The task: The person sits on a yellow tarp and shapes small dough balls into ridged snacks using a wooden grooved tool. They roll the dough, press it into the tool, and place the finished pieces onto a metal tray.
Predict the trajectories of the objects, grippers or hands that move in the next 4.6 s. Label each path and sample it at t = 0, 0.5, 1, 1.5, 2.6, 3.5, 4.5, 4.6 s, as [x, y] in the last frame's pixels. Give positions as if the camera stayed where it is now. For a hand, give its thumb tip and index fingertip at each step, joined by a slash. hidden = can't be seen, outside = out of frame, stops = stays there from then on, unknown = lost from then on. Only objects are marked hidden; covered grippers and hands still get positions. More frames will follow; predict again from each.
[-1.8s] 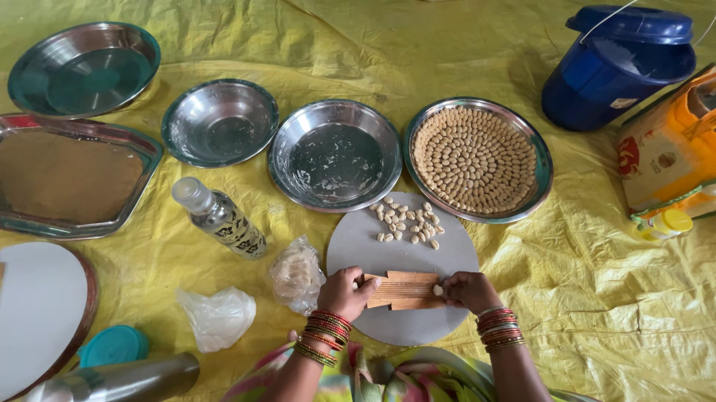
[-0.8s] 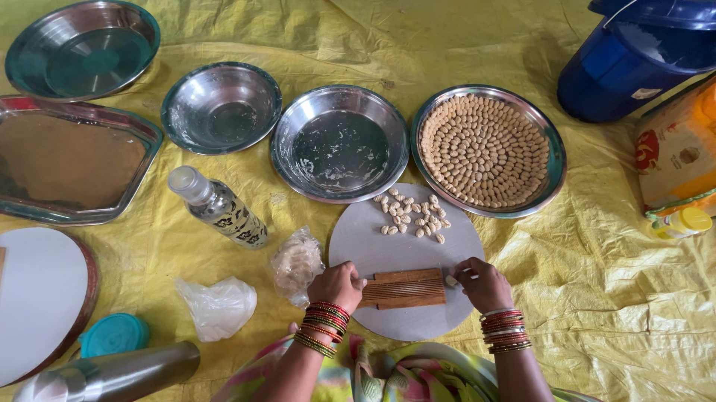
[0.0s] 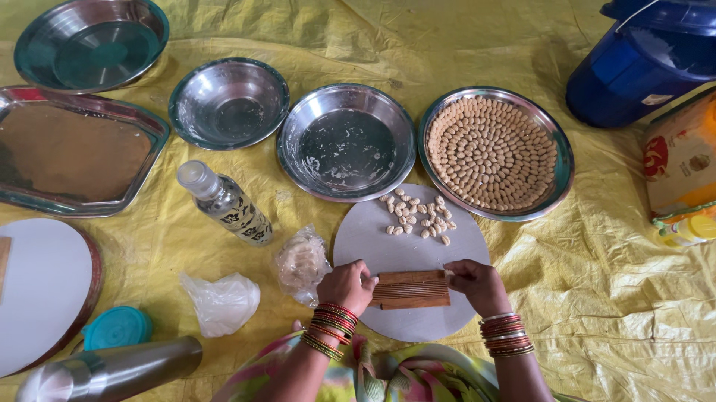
small dough piece: [449, 272] [425, 232] stops
lump of dough: hidden [384, 302] [384, 309] [388, 297] hidden [378, 281] hidden hidden
left hand: [376, 279]/[365, 278] [397, 266]/[395, 277] [405, 284]/[397, 281] [395, 269]/[392, 254] [412, 280]/[410, 297] [394, 282]/[400, 260] [360, 301]/[365, 271] [364, 303]/[367, 270]
right hand: [448, 277]/[445, 265] [421, 287]/[414, 269] [419, 277]/[426, 252] [391, 307]/[390, 279] [415, 289]/[409, 285] [446, 268]/[444, 260] [454, 258]/[441, 260] [445, 264]/[438, 263]

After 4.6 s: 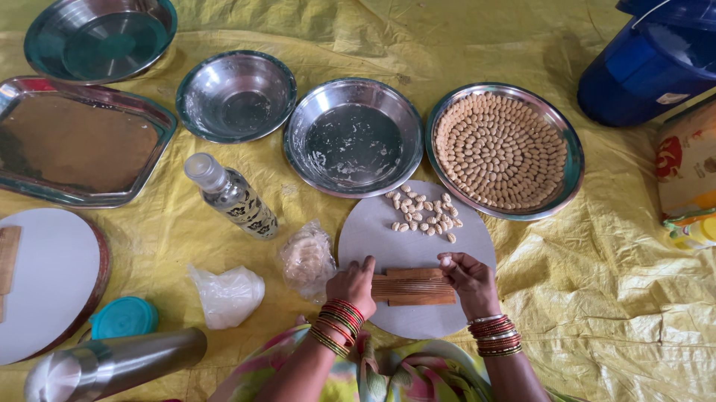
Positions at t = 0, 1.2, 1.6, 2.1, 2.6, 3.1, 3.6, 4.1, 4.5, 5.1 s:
grooved wooden tool: [412, 287] [408, 275] stops
small dough piece: [446, 261] [426, 274] [420, 274] [416, 277] [422, 275] [427, 273] [431, 275] [424, 277] [434, 271] [424, 274]
left hand: [365, 298]/[368, 265] [394, 270]/[378, 277] [395, 271]/[377, 277] [395, 271]/[374, 275] stops
right hand: [448, 261]/[441, 260] [433, 272]/[427, 270] [429, 276]/[423, 271] [421, 278]/[420, 272] [427, 276]/[425, 270] [437, 275]/[432, 268] [444, 280]/[439, 274] [429, 280]/[432, 270] [445, 268]/[436, 263] [432, 277]/[426, 268]

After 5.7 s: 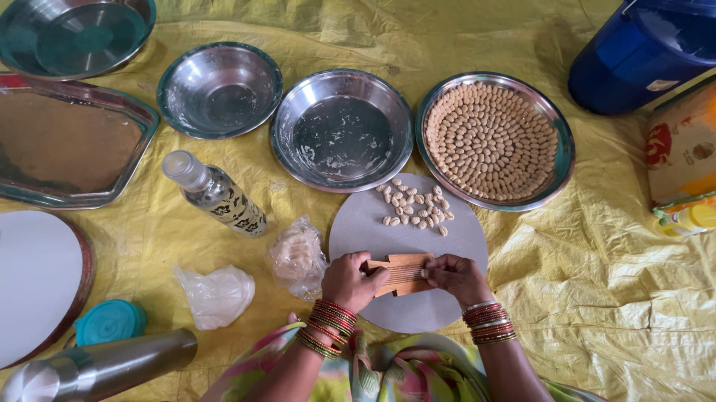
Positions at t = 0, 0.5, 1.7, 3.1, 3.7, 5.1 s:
small dough piece: [424, 272] [429, 272] [442, 273] [438, 280] [440, 230] [440, 230]
left hand: [389, 271]/[369, 272] [384, 270]/[366, 271] [381, 272]/[365, 273] [367, 278]/[353, 274] [379, 270]/[363, 270] [409, 274]/[410, 289]
right hand: [432, 271]/[429, 267] [437, 270]/[434, 266] [451, 273]/[445, 271] [434, 291]/[439, 272] [453, 248]/[455, 236] [417, 285]/[409, 276]

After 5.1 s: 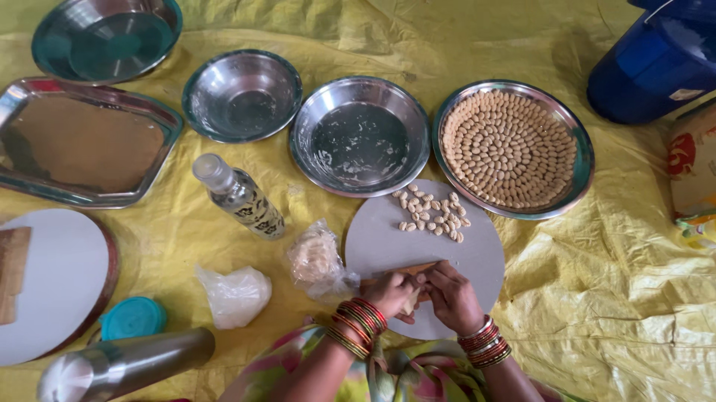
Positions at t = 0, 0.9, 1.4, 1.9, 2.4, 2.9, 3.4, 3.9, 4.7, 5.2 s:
grooved wooden tool: [403, 279] [403, 279] [403, 279] [403, 279] [403, 279] [403, 279] [403, 279] [403, 279] [417, 282] [416, 283]
small dough piece: hidden [467, 256] [465, 255] [465, 260] [458, 260] [462, 263] [454, 261] [458, 257] [448, 266] [453, 263]
left hand: [422, 276]/[422, 291] [414, 285]/[422, 263] [406, 263]/[401, 275] [404, 263]/[396, 267] [402, 266]/[395, 270] [399, 269]/[392, 272] [399, 272]/[393, 275] [399, 273]/[392, 276] [384, 297]/[370, 263] [366, 301]/[367, 267]
right hand: [430, 286]/[422, 277] [471, 258]/[472, 251] [468, 257]/[466, 252] [463, 259]/[458, 256] [458, 259]/[452, 257] [469, 252]/[458, 267] [456, 263]/[447, 254] [459, 257]/[452, 253] [447, 264]/[437, 260] [454, 262]/[449, 261]

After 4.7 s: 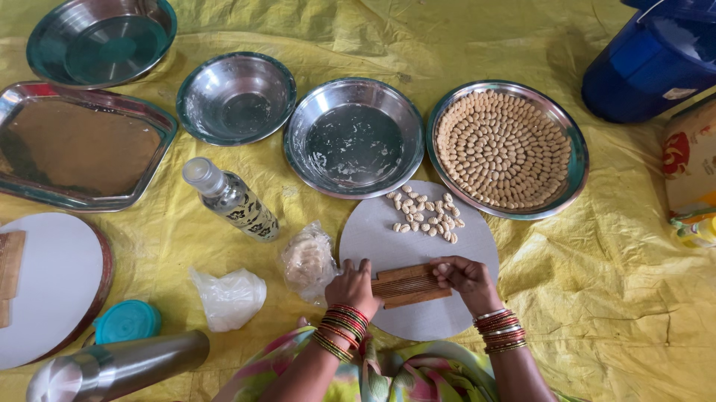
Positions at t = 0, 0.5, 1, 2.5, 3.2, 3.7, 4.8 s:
left hand: [379, 300]/[364, 266] [361, 304]/[361, 270] [389, 289]/[366, 262] [397, 275]/[378, 282] [394, 274]/[376, 281] [384, 270]/[368, 275] [390, 268]/[373, 272]
right hand: [441, 265]/[431, 262] [449, 264]/[444, 263] [446, 270]/[443, 263] [443, 277]/[440, 271] [456, 278]/[453, 274] [456, 280]/[447, 273] [446, 271]/[435, 264]

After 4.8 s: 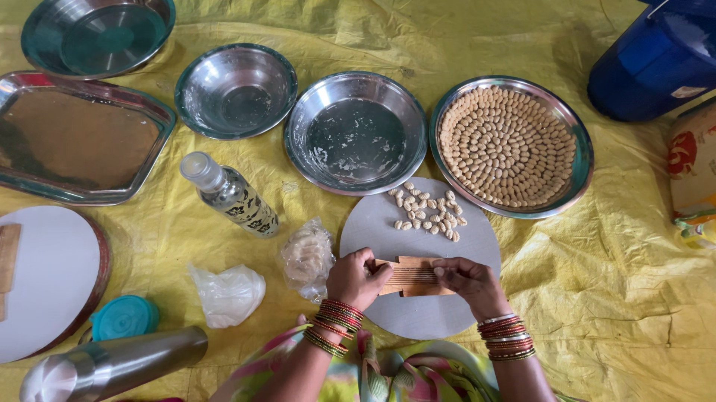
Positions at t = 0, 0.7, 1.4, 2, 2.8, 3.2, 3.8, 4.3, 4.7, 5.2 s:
small dough piece: [439, 271] [426, 277] [431, 279] [438, 279] [449, 278] [452, 277] [448, 280] [453, 279] [454, 276] [453, 247]
left hand: [392, 267]/[374, 271] [393, 266]/[374, 272] [391, 267]/[373, 268] [391, 268]/[373, 268] [390, 268]/[372, 266] [390, 269]/[372, 269] [373, 271]/[356, 272] [374, 271]/[360, 273] [377, 272]/[365, 273] [402, 273]/[397, 261]
right hand: [448, 271]/[437, 264] [434, 278]/[430, 272] [438, 278]/[436, 273] [446, 279]/[444, 272] [457, 278]/[455, 272] [462, 280]/[460, 274] [467, 278]/[457, 271] [453, 274]/[452, 270] [452, 275]/[458, 268] [426, 282]/[421, 263]

